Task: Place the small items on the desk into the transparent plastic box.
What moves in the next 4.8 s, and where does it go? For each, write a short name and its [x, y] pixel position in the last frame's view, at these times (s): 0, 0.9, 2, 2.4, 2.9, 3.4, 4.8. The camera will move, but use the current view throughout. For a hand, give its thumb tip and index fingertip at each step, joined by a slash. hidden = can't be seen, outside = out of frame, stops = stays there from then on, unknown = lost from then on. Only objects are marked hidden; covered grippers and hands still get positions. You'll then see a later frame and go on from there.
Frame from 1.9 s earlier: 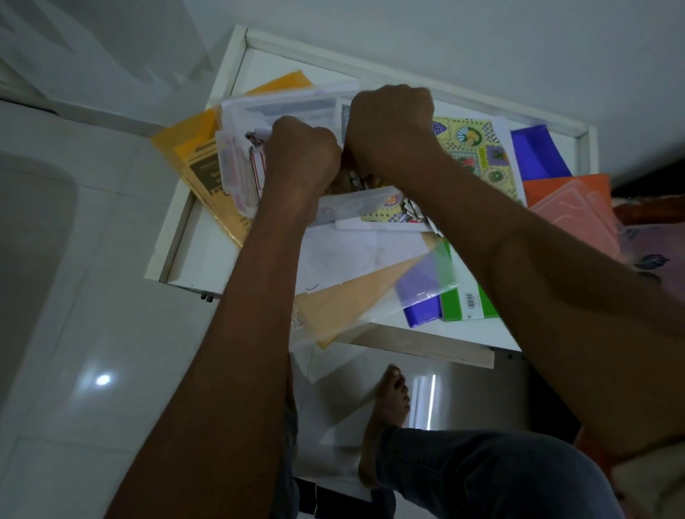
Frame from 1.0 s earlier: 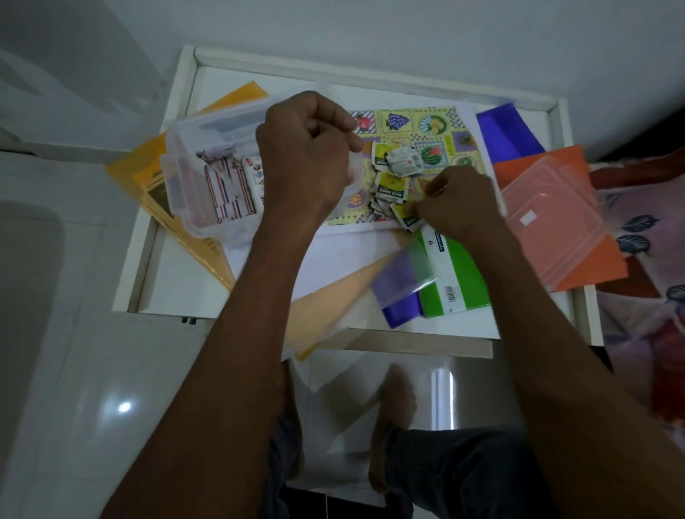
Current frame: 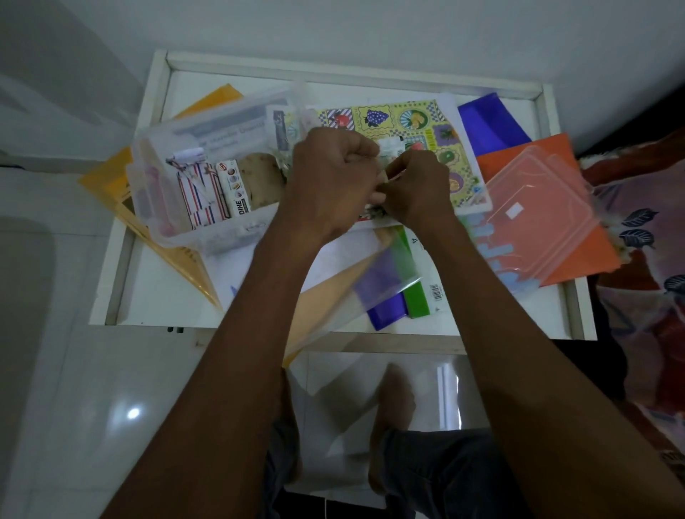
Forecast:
bunch of yellow and white sachets: [386, 158] [363, 166] [370, 184] [399, 184] [382, 184] [384, 185] [393, 197]
left hand: [363, 169]/[377, 157] [375, 206]/[362, 199] [363, 225]/[348, 175] [370, 217]/[359, 175] [371, 204]/[388, 180] [373, 189]/[374, 182] [371, 198]/[385, 167]
right hand: [379, 184]/[389, 182] [366, 184]/[364, 147] [361, 196]/[373, 192] [389, 178]/[404, 172] [385, 165]/[377, 172] [410, 173]/[393, 154] [431, 213]/[423, 196]

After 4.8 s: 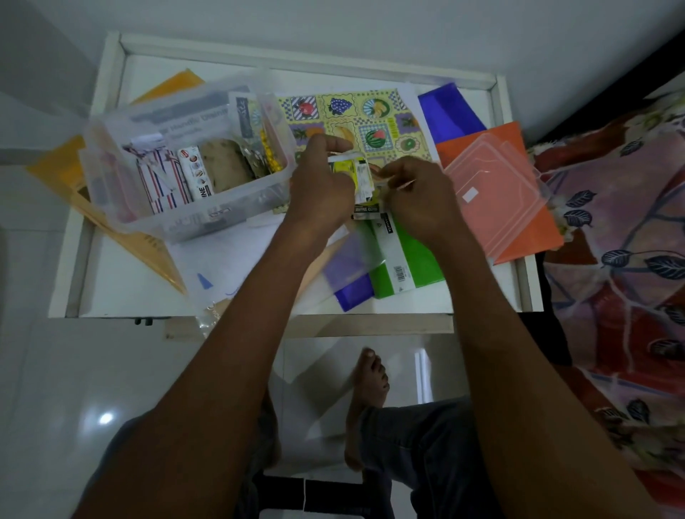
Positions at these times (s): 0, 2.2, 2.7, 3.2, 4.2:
bunch of yellow and white sachets: [355, 182] [238, 117] [205, 101] [198, 126] [216, 150]
right hand: [393, 197]/[385, 181] [236, 96]/[246, 90] [203, 90]/[193, 75] [214, 103]/[214, 108] [224, 120]/[214, 113]

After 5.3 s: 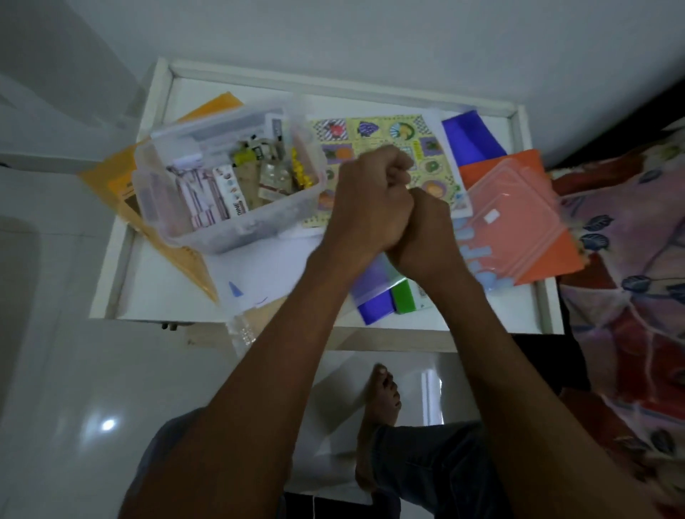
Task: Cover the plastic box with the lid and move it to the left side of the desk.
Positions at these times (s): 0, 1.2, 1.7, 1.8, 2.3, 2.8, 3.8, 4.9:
transparent plastic box with red clips: [230, 179] [230, 179] [230, 179] [230, 179] [230, 179] [230, 179] [238, 196] [225, 200]
transparent plastic lid: [511, 219] [506, 168] [285, 81] [246, 99] [197, 140] [208, 158] [217, 181] [205, 184]
left hand: [389, 188]/[411, 172] [452, 177]/[448, 192] [169, 30]/[228, 57] [170, 84]/[192, 85] [119, 181]/[140, 181] [159, 192]/[136, 203] [148, 177]/[146, 184] [193, 243]/[165, 222]
right hand: [387, 224]/[390, 223] [542, 170]/[541, 162] [349, 144]/[347, 108] [316, 151]/[311, 117] [298, 140]/[313, 106] [293, 134]/[308, 108] [300, 130]/[306, 148] [265, 145]/[266, 122]

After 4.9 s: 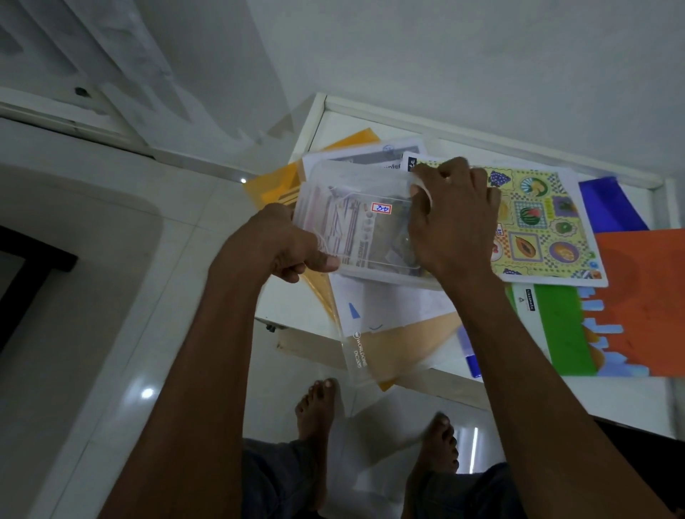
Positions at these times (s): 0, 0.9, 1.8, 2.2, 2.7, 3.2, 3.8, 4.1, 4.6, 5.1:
transparent plastic box with red clips: [372, 230] [375, 226] [374, 217] [373, 218] [380, 221] [420, 231] [476, 211] [495, 215] [478, 210] [365, 165]
transparent plastic lid: [372, 216] [374, 213] [374, 206] [373, 207] [381, 207] [425, 216] [485, 195] [502, 201] [480, 195] [366, 152]
clear folder with printed sheet: [391, 291] [391, 291] [391, 291] [391, 291] [391, 291] [397, 291] [423, 288] [486, 301] [502, 296] [500, 281]
yellow folder: [396, 337] [396, 337] [396, 337] [396, 337] [396, 337] [398, 336] [427, 345] [496, 360] [529, 361] [561, 357]
fruit-patterned notebook: [508, 222] [508, 222] [508, 222] [508, 222] [508, 222] [508, 222] [544, 231] [601, 244] [617, 251] [608, 249]
green notebook: [551, 326] [551, 326] [551, 326] [551, 326] [551, 326] [551, 326] [551, 326] outside [670, 369] [656, 368]
purple folder: [608, 207] [608, 207] [608, 207] [608, 207] [608, 207] [608, 207] [608, 207] outside [666, 192] [666, 191]
orange folder with blue pattern: [640, 303] [640, 303] [640, 303] [640, 303] [640, 303] [640, 303] [640, 303] outside outside outside
left hand: [337, 264]/[317, 241] [332, 243]/[315, 239] [340, 246]/[328, 234] [337, 244]/[314, 233] [309, 193]/[276, 223] [363, 174]/[314, 194] [373, 246]/[355, 232] [442, 250]/[409, 227] [415, 217]/[397, 211] [302, 181]/[321, 185]
right hand: [423, 188]/[423, 166] [420, 192]/[470, 150] [359, 238]/[400, 164] [352, 256]/[393, 170] [403, 220]/[438, 189] [480, 210]/[483, 213] [544, 204]/[537, 206] [563, 216]/[565, 224] [534, 215]/[533, 222] [406, 178]/[411, 205]

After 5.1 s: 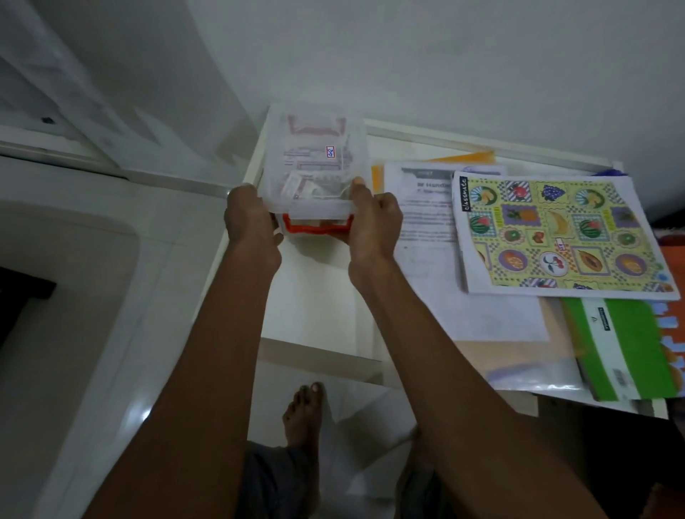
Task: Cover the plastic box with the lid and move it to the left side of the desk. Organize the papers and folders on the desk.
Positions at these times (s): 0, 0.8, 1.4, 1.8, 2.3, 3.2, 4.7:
transparent plastic box with red clips: [316, 171] [292, 138] stops
transparent plastic lid: [316, 158] [292, 127] stops
clear folder with printed sheet: [455, 273] [455, 273] [455, 273] [464, 269] [451, 238] [376, 220] [488, 246]
yellow folder: [487, 348] [487, 348] [487, 348] [515, 356] [537, 339] [448, 308] [426, 251]
fruit-patterned notebook: [559, 233] [559, 233] [559, 233] [559, 233] [565, 232] [572, 237] [572, 237]
left hand: [252, 192]/[274, 193] [291, 188]/[281, 179] [366, 224]/[367, 242] [406, 242]/[398, 245] [409, 207]/[396, 195] [312, 170]/[320, 170] [387, 254]/[371, 251]
right hand: [353, 181]/[360, 206] [314, 165]/[325, 182] [400, 211]/[403, 220] [488, 275]/[499, 271] [464, 276]/[494, 260] [423, 217]/[412, 217] [561, 237]/[570, 227]

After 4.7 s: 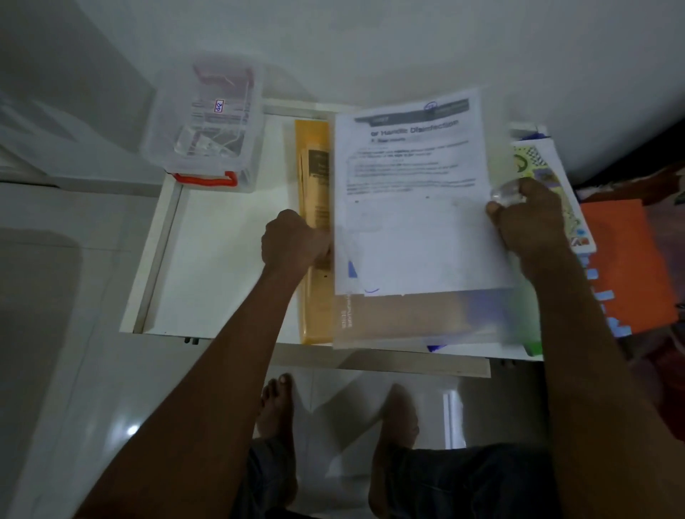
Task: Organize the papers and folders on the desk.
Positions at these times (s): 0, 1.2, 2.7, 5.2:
clear folder with printed sheet: [423, 219] [328, 86] [351, 204] [411, 228]
yellow folder: [321, 230] [326, 210] [351, 301] [423, 325]
orange folder with blue pattern: [626, 268] [626, 268] [626, 268] [546, 144]
left hand: [324, 238]/[308, 237] [278, 165]/[241, 119] [310, 211]/[288, 191] [366, 235]/[351, 215]
right hand: [487, 204]/[494, 193] [389, 183]/[414, 151] [449, 309]/[468, 315] [545, 212]/[541, 200]

